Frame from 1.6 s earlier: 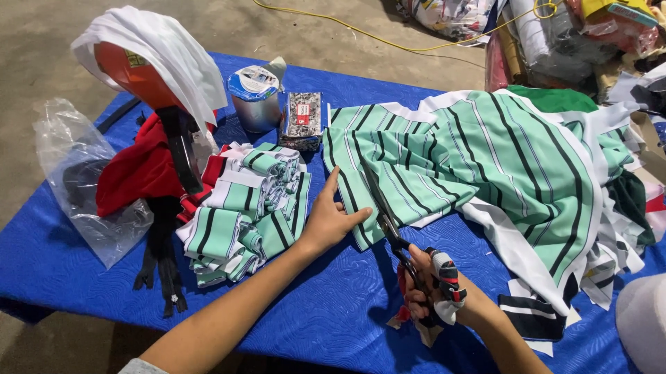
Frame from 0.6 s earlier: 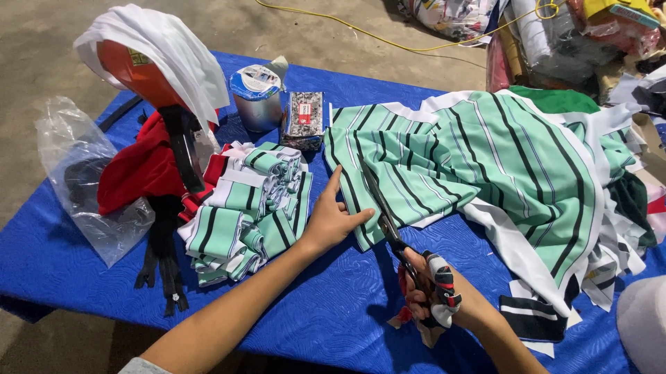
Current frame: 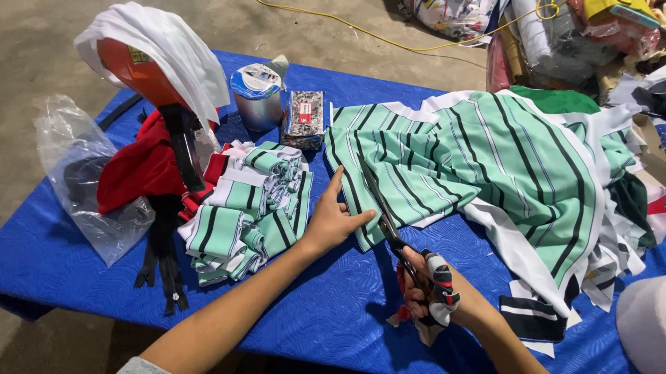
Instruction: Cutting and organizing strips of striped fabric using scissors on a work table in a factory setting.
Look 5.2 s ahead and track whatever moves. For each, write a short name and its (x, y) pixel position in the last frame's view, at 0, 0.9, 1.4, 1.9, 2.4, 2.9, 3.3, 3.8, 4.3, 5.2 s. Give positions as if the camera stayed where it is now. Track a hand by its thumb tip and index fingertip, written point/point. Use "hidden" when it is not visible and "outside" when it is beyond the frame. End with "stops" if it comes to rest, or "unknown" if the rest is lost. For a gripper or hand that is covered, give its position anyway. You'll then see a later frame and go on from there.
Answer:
left hand: (374, 213)/(341, 164) (365, 202)/(339, 168) (360, 188)/(354, 174) (367, 199)/(357, 171) (368, 202)/(352, 174) (369, 203)/(352, 173) (371, 203)/(351, 172) (370, 203)/(352, 173) (366, 194)/(355, 175) (369, 197)/(353, 174)
right hand: (405, 248)/(408, 280) (417, 246)/(408, 281) (409, 243)/(412, 287) (407, 241)/(413, 285) (408, 243)/(414, 285) (406, 246)/(410, 284) (405, 248)/(414, 285) (405, 245)/(410, 282) (407, 246)/(414, 285) (411, 267)/(392, 248)

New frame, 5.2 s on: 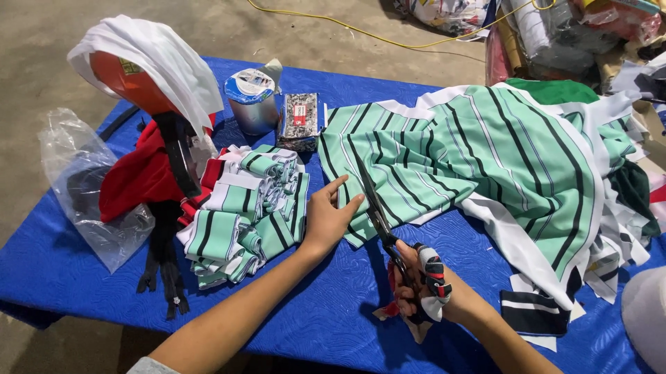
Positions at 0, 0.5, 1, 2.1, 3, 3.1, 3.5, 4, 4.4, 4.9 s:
left hand: (363, 196)/(347, 173) (362, 197)/(346, 174) (363, 198)/(346, 174) (362, 198)/(346, 176) (362, 199)/(348, 177) (362, 200)/(347, 176) (362, 200)/(346, 177) (340, 200)/(343, 176) (358, 207)/(360, 213) (342, 178)/(318, 185)
right hand: (407, 264)/(389, 246) (394, 245)/(399, 282) (395, 242)/(395, 277) (392, 236)/(398, 273) (393, 229)/(400, 266) (393, 230)/(400, 267) (389, 234)/(400, 264) (408, 241)/(416, 275) (414, 246)/(426, 282) (407, 246)/(417, 283)

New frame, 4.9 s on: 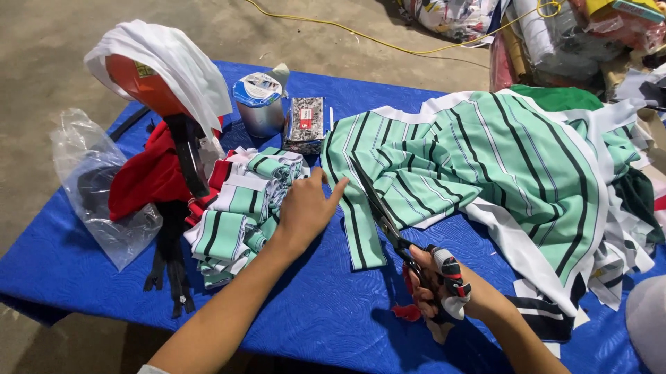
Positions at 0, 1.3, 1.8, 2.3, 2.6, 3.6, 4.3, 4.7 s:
large black scissors with cloth-wrapped handles: (398, 240) (396, 238) (394, 241) (394, 242) (392, 241) (388, 238) (386, 236) (386, 232)
left hand: (346, 181)/(323, 188) (362, 202)/(355, 191) stops
right hand: (411, 249)/(420, 286) (408, 246)/(416, 283) (406, 249)/(411, 284) (403, 249)/(413, 285) (404, 248)/(412, 285) (399, 243)/(405, 281) (395, 241)/(400, 276) (399, 238)/(400, 275)

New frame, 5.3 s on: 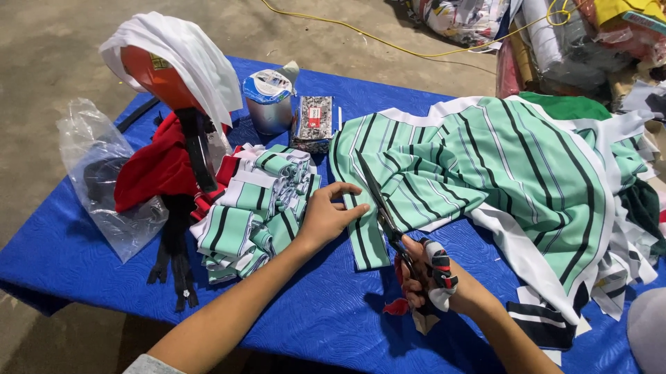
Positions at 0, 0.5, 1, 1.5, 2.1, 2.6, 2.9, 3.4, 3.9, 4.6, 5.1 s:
large black scissors with cloth-wrapped handles: (392, 234) (391, 233) (391, 229) (425, 250) (447, 197) (432, 205) (459, 206) (407, 177) (423, 187) (431, 200) (430, 203)
large mint-green striped fabric: (478, 172) (477, 173) (476, 172) (479, 173) (485, 173) (491, 174) (498, 174) (495, 171) (494, 168) (497, 172) (498, 172)
left hand: (368, 206)/(362, 193) (368, 206)/(361, 194) (368, 206)/(362, 194) (335, 187)/(344, 176) (413, 242)/(413, 230) (387, 216)/(384, 196) (385, 213)/(377, 186) (387, 215)/(389, 205) (363, 176)/(364, 165) (387, 135)/(388, 116) (396, 155)/(388, 131)
right hand: (404, 236)/(408, 276) (396, 242)/(411, 279) (393, 236)/(409, 270) (454, 261)/(469, 289) (477, 207)/(448, 238) (452, 201)/(433, 239) (470, 201)/(451, 237) (413, 163)/(407, 196) (427, 188)/(417, 215) (426, 202)/(422, 236) (427, 204)/(422, 236)

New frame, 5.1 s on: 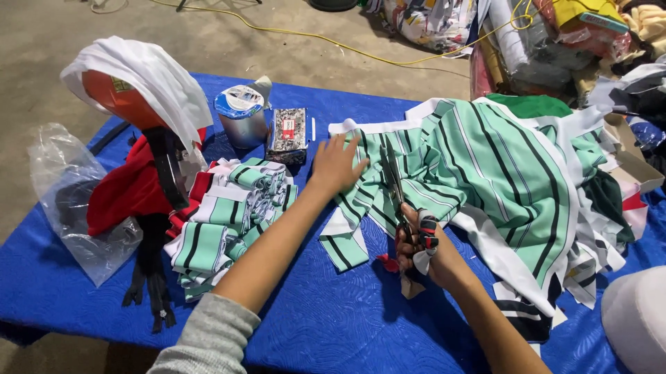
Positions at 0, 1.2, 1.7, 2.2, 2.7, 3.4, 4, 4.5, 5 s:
large black scissors with cloth-wrapped handles: (400, 206) (430, 185) (416, 177) (434, 174) (428, 180) (395, 270) (376, 246) (372, 246) (370, 244)
left hand: (368, 161)/(359, 137) (357, 208)/(337, 167) (345, 204)/(334, 177) (340, 232)/(335, 186) (338, 219)/(328, 205) (345, 188)/(342, 183) (346, 206)/(351, 207) stops
right hand: (396, 207)/(395, 239) (438, 177)/(429, 210) (430, 173)/(410, 207) (446, 171)/(424, 201) (433, 177)/(417, 206) (427, 285)/(416, 330) (408, 302)/(390, 252) (379, 254)/(385, 295) (377, 255)/(383, 292)

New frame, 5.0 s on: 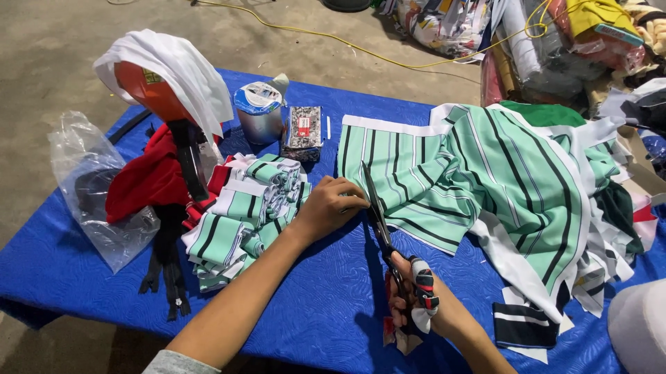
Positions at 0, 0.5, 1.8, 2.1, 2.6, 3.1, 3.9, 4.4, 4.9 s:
left hand: (362, 207)/(367, 205) (364, 208)/(367, 206) (355, 213)/(363, 204) (357, 213)/(365, 203) (357, 213)/(364, 206) (359, 214)/(364, 205) (366, 228)/(357, 189) (353, 213)/(360, 208) (355, 214)/(363, 207)

